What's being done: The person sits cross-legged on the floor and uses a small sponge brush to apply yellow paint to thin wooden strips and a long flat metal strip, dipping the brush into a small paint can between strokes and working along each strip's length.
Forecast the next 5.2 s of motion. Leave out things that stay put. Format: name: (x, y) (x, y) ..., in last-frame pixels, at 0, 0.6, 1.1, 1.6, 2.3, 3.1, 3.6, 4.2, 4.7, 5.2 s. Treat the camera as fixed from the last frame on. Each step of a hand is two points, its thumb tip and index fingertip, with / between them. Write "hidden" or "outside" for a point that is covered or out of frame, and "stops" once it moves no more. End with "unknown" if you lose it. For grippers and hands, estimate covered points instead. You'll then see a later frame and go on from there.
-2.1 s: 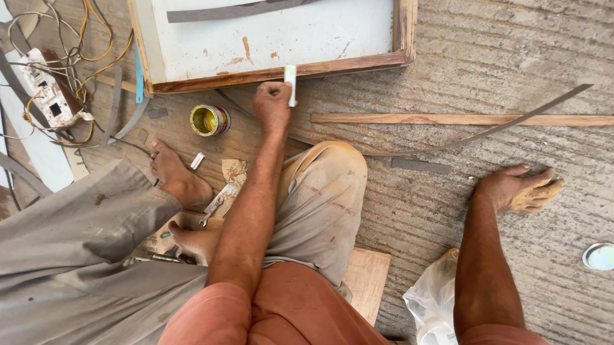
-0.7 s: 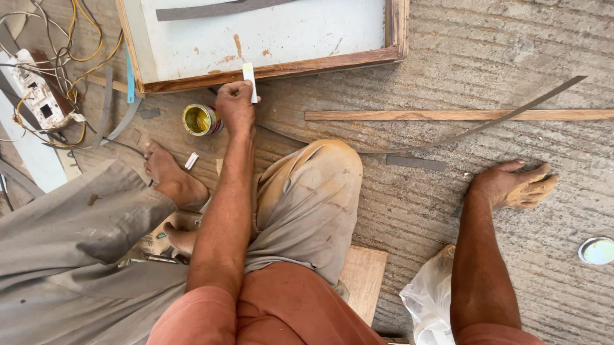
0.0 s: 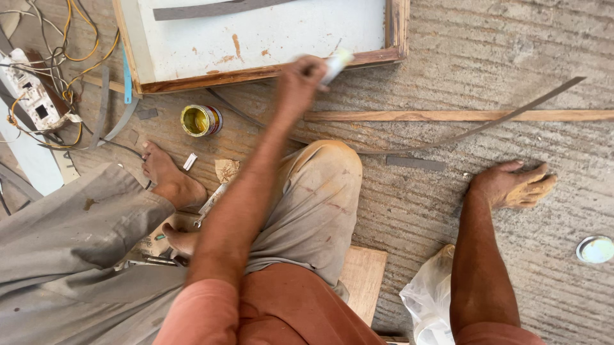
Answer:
small white flat applicator with yellow tip: (334, 68) (350, 59) (371, 72) (410, 78) (214, 91) (131, 105) (131, 104) (132, 91) (70, 125) outside
long flat dark gray strip: (256, 4) (256, 4) (256, 4) (256, 4) (256, 4) (256, 4) outside outside (316, 287) (123, 248)
left hand: (322, 70)/(324, 69) (351, 54)/(348, 53) (367, 73)/(364, 74) (408, 79)/(407, 78) (214, 88)/(192, 82) (143, 113)/(122, 108) (140, 111)/(136, 107) (140, 103)/(129, 92) (83, 144)/(69, 128) outside
right hand: (522, 162)/(549, 165) (520, 163)/(549, 166) (515, 164)/(547, 168) (519, 162)/(549, 165) (525, 159)/(551, 162) (435, 50)/(434, 40) (216, 10)/outside outside (200, 227)/(192, 207) (123, 278)/(121, 245)

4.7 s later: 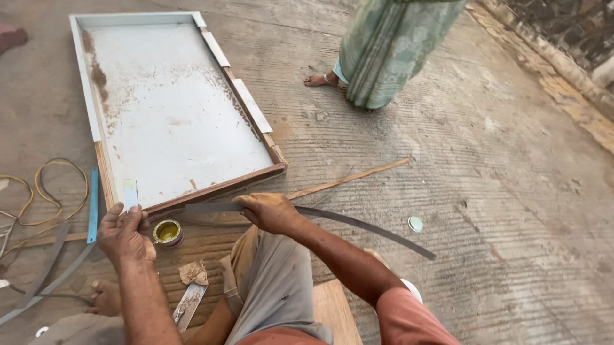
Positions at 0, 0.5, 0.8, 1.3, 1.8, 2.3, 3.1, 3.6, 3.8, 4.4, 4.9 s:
small white flat applicator with yellow tip: (130, 197) (94, 199) (99, 202) (154, 208) (162, 228) hidden hidden hidden (172, 240) (145, 235) (147, 225)
long flat dark gray strip: (315, 212) (224, 204) (253, 295) (234, 282) (228, 259) (217, 260) (215, 263) (213, 263) (213, 264) (225, 271) (237, 272)
left hand: (137, 208)/(121, 205) (105, 214)/(80, 208) (99, 217)/(83, 215) (146, 212)/(139, 205) (154, 220)/(160, 218) (163, 232)/(165, 229) (171, 232)/(174, 232) (177, 244)/(179, 240) (169, 235)/(166, 234) (131, 237)/(127, 235) (134, 232)/(132, 229)
right hand: (244, 210)/(238, 199) (233, 200)/(229, 186) (243, 232)/(240, 225) (233, 241)/(231, 241) (185, 223)/(182, 228) (182, 230)/(179, 234) (191, 231)/(188, 235) (188, 229)/(185, 233) (187, 227)/(185, 232) (196, 227)/(194, 231) (205, 232)/(203, 234)

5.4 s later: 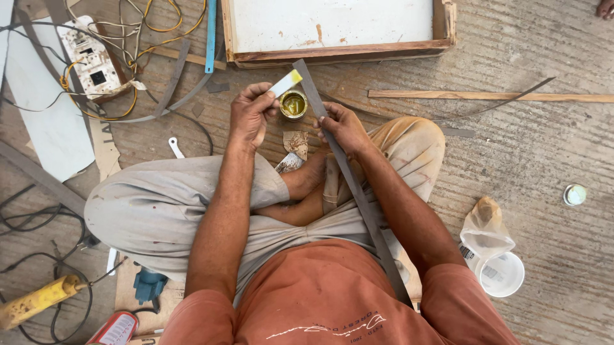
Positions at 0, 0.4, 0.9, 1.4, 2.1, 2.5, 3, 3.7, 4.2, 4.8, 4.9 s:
small white flat applicator with yellow tip: (283, 84) (291, 88) (302, 109) (310, 125) (281, 106) (267, 102) (296, 140) (286, 131) (294, 138) (285, 130) (285, 131)
long flat dark gray strip: (353, 184) (355, 186) (355, 189) (357, 196) (362, 183) (372, 175) (361, 221) (362, 224) (363, 229) (361, 223) (360, 223)
left hand: (272, 92)/(269, 87) (282, 92)/(277, 90) (294, 113)/(290, 111) (303, 128)/(297, 126) (272, 112)/(270, 105) (260, 106)/(256, 105) (290, 144)/(283, 143) (283, 132)/(275, 133) (290, 139)/(282, 142) (281, 134)/(274, 138) (282, 139)/(275, 142)
right hand: (324, 119)/(320, 105) (322, 124)/(315, 109) (324, 126)/(318, 118) (336, 148)/(325, 124) (330, 112)/(323, 107) (333, 97)/(325, 96) (331, 171)/(320, 150) (331, 181)/(319, 159) (331, 183)/(320, 161) (333, 180)/(324, 157) (334, 180)/(325, 156)

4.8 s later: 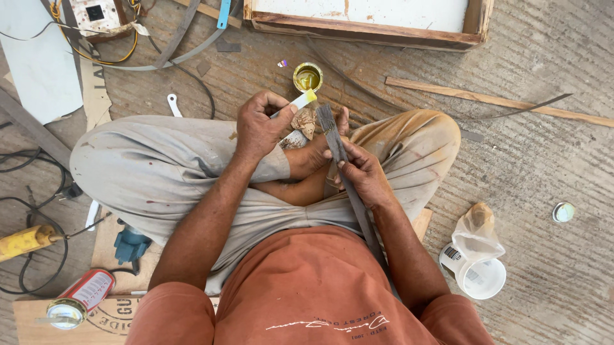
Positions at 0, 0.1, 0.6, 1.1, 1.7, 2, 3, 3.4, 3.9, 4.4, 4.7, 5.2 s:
small white flat applicator with yellow tip: (298, 103) (298, 104) (310, 113) (326, 138) (323, 133) (326, 136) (328, 142) (328, 145) (324, 141) (330, 150) (336, 162) (326, 132)
long flat dark gray strip: (361, 211) (360, 211) (362, 214) (358, 205) (356, 207) (357, 205) (356, 201) (356, 200) (354, 195) (355, 195) (357, 197) (353, 188)
left hand: (293, 106)/(285, 109) (293, 112)/(286, 114) (301, 115)/(292, 98) (318, 142)/(313, 140) (317, 138)/(310, 135) (318, 141)/(310, 138) (321, 147)/(314, 146) (322, 150)/(319, 148) (318, 148)/(315, 138) (323, 158)/(322, 155) (326, 173)/(329, 171) (321, 135)/(317, 131)
right hand: (339, 163)/(333, 138) (340, 164)/(335, 137) (338, 160)/(331, 142) (342, 159)/(336, 144) (340, 172)/(340, 144) (341, 172)/(354, 134) (344, 175)/(358, 135) (347, 180)/(359, 139) (347, 177)/(361, 138) (348, 177)/(362, 142) stops

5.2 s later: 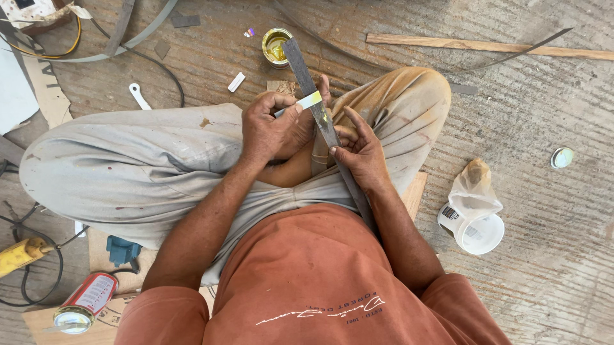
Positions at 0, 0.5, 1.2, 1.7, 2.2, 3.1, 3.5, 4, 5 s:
small white flat applicator with yellow tip: (303, 103) (307, 110) (313, 118) (321, 135) (316, 122) (315, 121) (309, 114) (304, 110) (298, 80)
long flat dark gray strip: (340, 160) (339, 159) (340, 154) (340, 154) (339, 144) (338, 137) (344, 122) (337, 119) (329, 114)
left hand: (298, 108)/(293, 104) (303, 116)/(297, 116) (307, 124)/(301, 124) (316, 136)/(308, 136) (310, 127)/(303, 128) (306, 132)/(305, 128) (302, 120)/(297, 116) (297, 116)/(292, 115) (295, 84)/(288, 80)
right hand: (332, 152)/(347, 109) (333, 151)/(349, 109) (334, 147)/(350, 106) (338, 157)/(351, 112) (341, 152)/(355, 110) (340, 141)/(352, 104) (349, 136)/(362, 102) (345, 139)/(358, 110) (335, 132)/(347, 100)

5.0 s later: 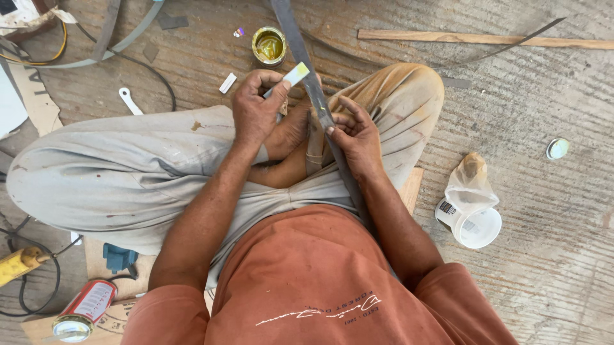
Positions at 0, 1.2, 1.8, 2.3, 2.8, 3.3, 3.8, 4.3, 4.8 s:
small white flat applicator with yellow tip: (290, 80) (303, 104) (308, 109) (260, 43) hidden hidden hidden (281, 83) (269, 74)
long flat dark gray strip: (322, 113) (318, 106) (314, 102) (347, 83) (353, 89) (346, 85) (347, 85) (334, 87) (326, 87)
left hand: (286, 84)/(280, 80) (299, 113)/(293, 115) (305, 117)/(300, 119) (250, 54)/(249, 39) (268, 33)/(269, 35) (277, 60)/(276, 60) (288, 82)/(285, 67) (287, 82)/(279, 64) (262, 69)/(253, 52)
right hand: (329, 131)/(340, 98) (332, 144)/(348, 96) (330, 141)/(345, 98) (351, 119)/(370, 83) (356, 112)/(374, 80) (349, 106)/(364, 72) (349, 102)/(365, 67) (338, 103)/(350, 68) (331, 109)/(342, 73)

